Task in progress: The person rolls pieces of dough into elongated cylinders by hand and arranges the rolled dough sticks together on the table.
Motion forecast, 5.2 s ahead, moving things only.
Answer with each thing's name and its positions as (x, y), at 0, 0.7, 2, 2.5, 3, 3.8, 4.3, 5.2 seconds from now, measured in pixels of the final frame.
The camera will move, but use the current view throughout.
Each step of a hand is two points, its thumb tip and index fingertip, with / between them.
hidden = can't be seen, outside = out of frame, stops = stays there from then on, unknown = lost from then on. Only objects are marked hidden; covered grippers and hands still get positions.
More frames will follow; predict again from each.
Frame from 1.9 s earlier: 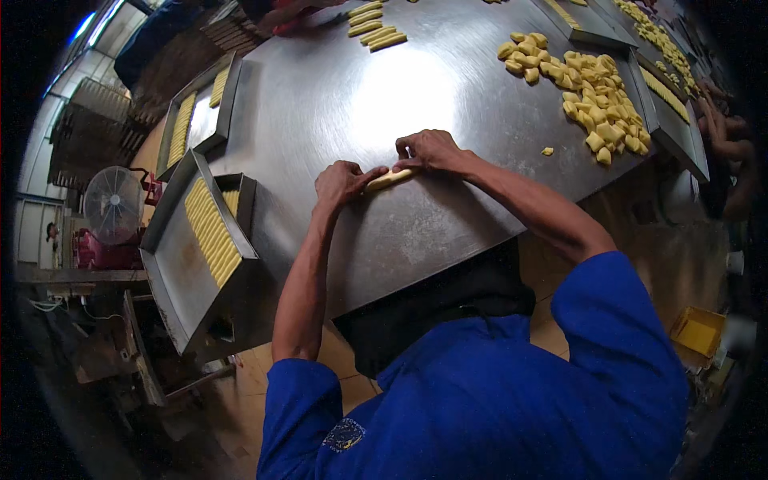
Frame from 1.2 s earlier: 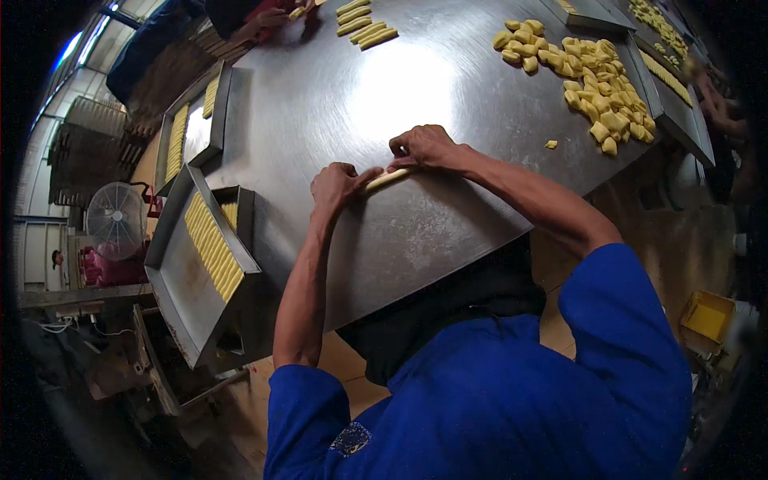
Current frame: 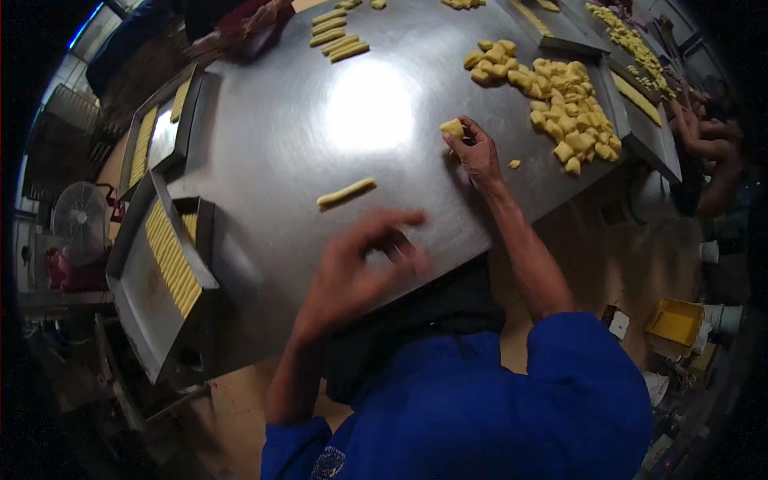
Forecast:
yellow dough piece: (451, 128) (368, 262) (381, 256) (384, 257) (389, 252) (377, 253) (379, 248) (375, 246)
left hand: (421, 260)/(420, 225) (361, 259)/(371, 251) (373, 263)/(343, 264) (377, 261)/(342, 264) (377, 255)/(342, 261) (368, 246)/(335, 253) (368, 248)/(333, 253) (345, 185)/(321, 193)
right hand: (450, 131)/(460, 119) (373, 259)/(374, 261) (394, 250)/(403, 229) (388, 256)/(397, 232) (386, 242)/(398, 227) (378, 240)/(394, 225) (383, 239)/(399, 221) (351, 183)/(367, 166)

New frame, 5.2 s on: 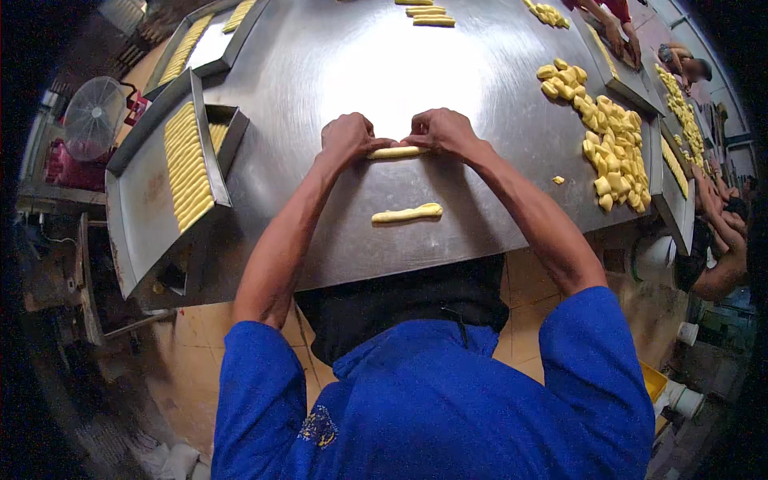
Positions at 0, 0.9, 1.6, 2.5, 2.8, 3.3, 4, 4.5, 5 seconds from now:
yellow dough stick: (395, 152) (397, 151) (411, 203) stops
yellow dough piece: (601, 186) (601, 186) (601, 186) (549, 165) (455, 174) (406, 171) (410, 177) (411, 174) (413, 172)
left hand: (394, 144)/(365, 145) (377, 158)/(378, 140) (391, 225)/(392, 201) (427, 202)/(425, 185) (441, 162)/(443, 159) (408, 163)/(408, 167) (398, 171)/(377, 173) (406, 174)/(373, 172) (405, 169)/(372, 172)
right hand: (401, 144)/(420, 134) (423, 156)/(418, 149) (435, 219)/(428, 198) (545, 172)/(555, 167) (456, 176)/(460, 155) (414, 168)/(410, 163) (430, 172)/(441, 160) (415, 176)/(427, 159) (420, 162)/(433, 155)

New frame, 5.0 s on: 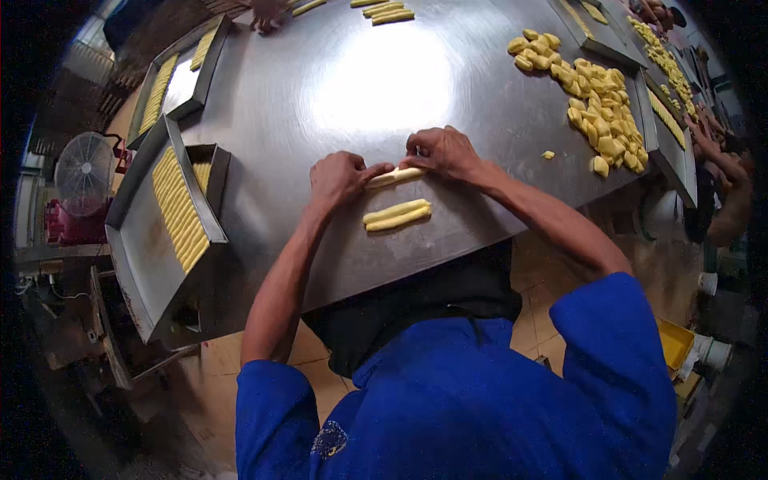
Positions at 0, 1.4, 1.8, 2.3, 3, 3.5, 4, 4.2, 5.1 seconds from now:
yellow dough stick: (396, 210) (396, 210) (396, 210) (396, 209) (346, 155) (343, 180) (334, 183) (341, 184) (341, 184)
yellow dough piece: (398, 220) (398, 220) (398, 220) (400, 218) (357, 157) (351, 181) (341, 186) (349, 186) (349, 186)
yellow dough piece: (395, 176) (388, 173) (393, 192) (395, 201) (332, 154) (334, 180) stops
yellow dough piece: (599, 167) (599, 167) (599, 167) (599, 167) (599, 167) (599, 167) (599, 167) (599, 167) (421, 216)
left hand: (389, 173)/(358, 182) (369, 178)/(361, 162) (370, 198)/(373, 181) (386, 226)/(380, 200) (330, 230)/(283, 197) (355, 198)/(325, 176) (346, 187)/(320, 174) (329, 208)/(304, 189) (431, 222)/(430, 207)
right hand: (402, 163)/(415, 153) (415, 164)/(414, 156) (423, 183)/(418, 179) (423, 208)/(413, 184) (339, 147)/(344, 141) (372, 157)/(358, 137) (446, 169)/(445, 157) (573, 173)/(570, 176) (437, 218)/(430, 206)

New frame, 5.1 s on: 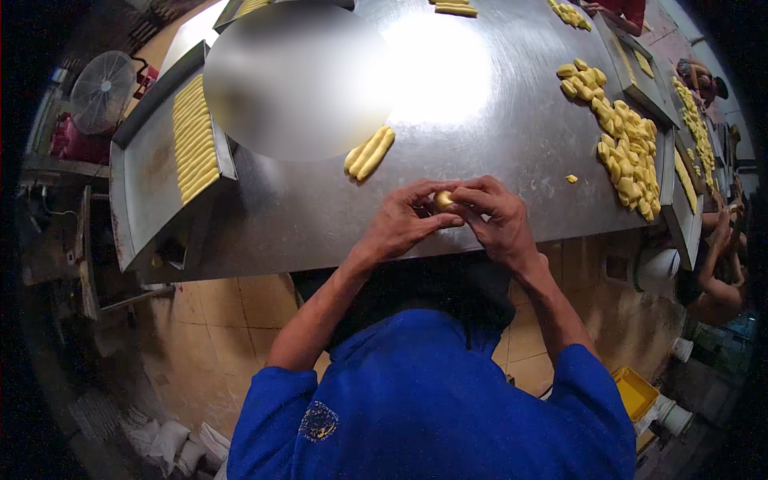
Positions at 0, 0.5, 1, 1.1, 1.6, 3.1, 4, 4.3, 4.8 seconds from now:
yellow dough piece: (445, 200) (420, 179) (451, 181) (447, 176) (452, 192) (467, 185) (468, 179) (469, 179) (464, 174)
small dough scrap: hidden (588, 154) (574, 177) stops
left hand: (453, 210)/(455, 195) (416, 184)/(419, 175) (434, 176)/(441, 176) (434, 173)/(439, 173) (452, 193)/(449, 195) (455, 179)/(423, 172) (456, 173)/(418, 165) (453, 170)/(418, 163) (450, 148)/(419, 159)
right hand: (460, 206)/(456, 193) (583, 162)/(582, 160) (456, 189)/(460, 168) (450, 187)/(452, 170) (458, 196)/(455, 193) (467, 179)/(478, 171) (465, 173)/(475, 165) (465, 172)/(477, 167) (532, 111)/(529, 121)

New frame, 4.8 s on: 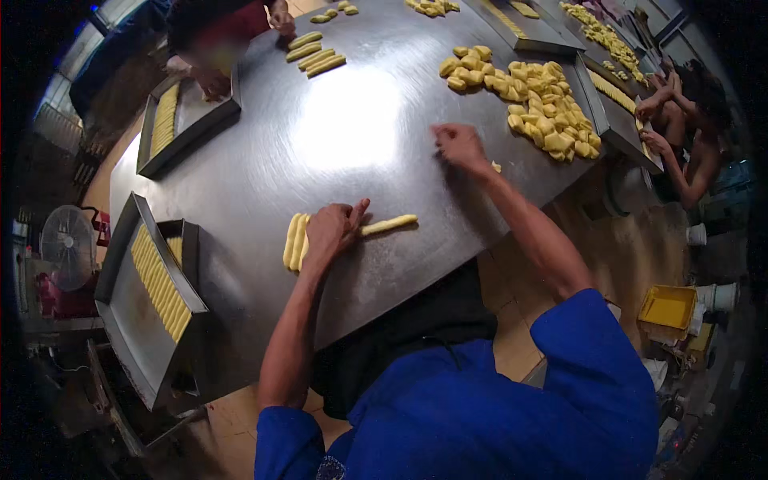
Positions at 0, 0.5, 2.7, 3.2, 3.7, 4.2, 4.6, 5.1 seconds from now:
yellow dough piece: hidden (434, 98) (390, 195) (384, 193) (382, 192) (382, 184) stops
left hand: (370, 203)/(351, 224) (367, 203)/(352, 225) (387, 190)/(352, 201) (382, 188)/(346, 199) (376, 184)/(345, 195) (383, 213)/(351, 222) (387, 220)/(353, 227) (363, 205)/(353, 201)
right hand: (432, 126)/(435, 135) (431, 101)/(433, 106) (394, 187)/(407, 173) (390, 181)/(405, 171) (387, 182)/(406, 172) (396, 214)/(417, 199) (398, 214)/(420, 203) (415, 185)/(420, 179)

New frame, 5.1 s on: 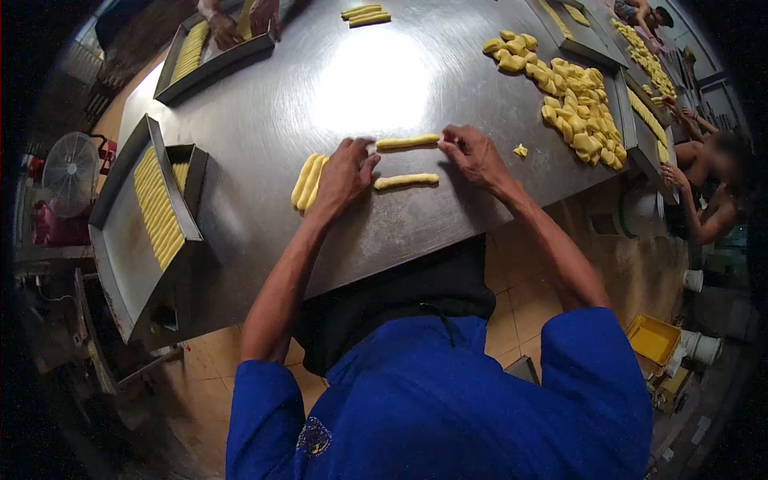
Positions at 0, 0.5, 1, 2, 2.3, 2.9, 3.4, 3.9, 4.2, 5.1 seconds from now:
yellow dough piece: (408, 142) (407, 166) stops
yellow dough piece: hidden hidden hidden (421, 119) (402, 134) (414, 141) (412, 151) (412, 150) (415, 150) (408, 142)
left hand: (382, 159)/(373, 153) (380, 170)/(385, 159) (400, 196)/(391, 162) (392, 148)/(385, 135) (391, 136)/(399, 131) (410, 145)/(408, 148) (396, 149)/(374, 143) (402, 142)/(377, 144) (409, 142)/(373, 146) (407, 139)/(367, 142)
right hand: (439, 149)/(444, 145) (433, 162)/(431, 158) (428, 185)/(428, 168) (427, 125)/(426, 115) (409, 149)/(412, 128) (421, 144)/(420, 126) (427, 146)/(443, 136) (423, 146)/(437, 133) (419, 149)/(434, 137) (415, 132)/(431, 127)

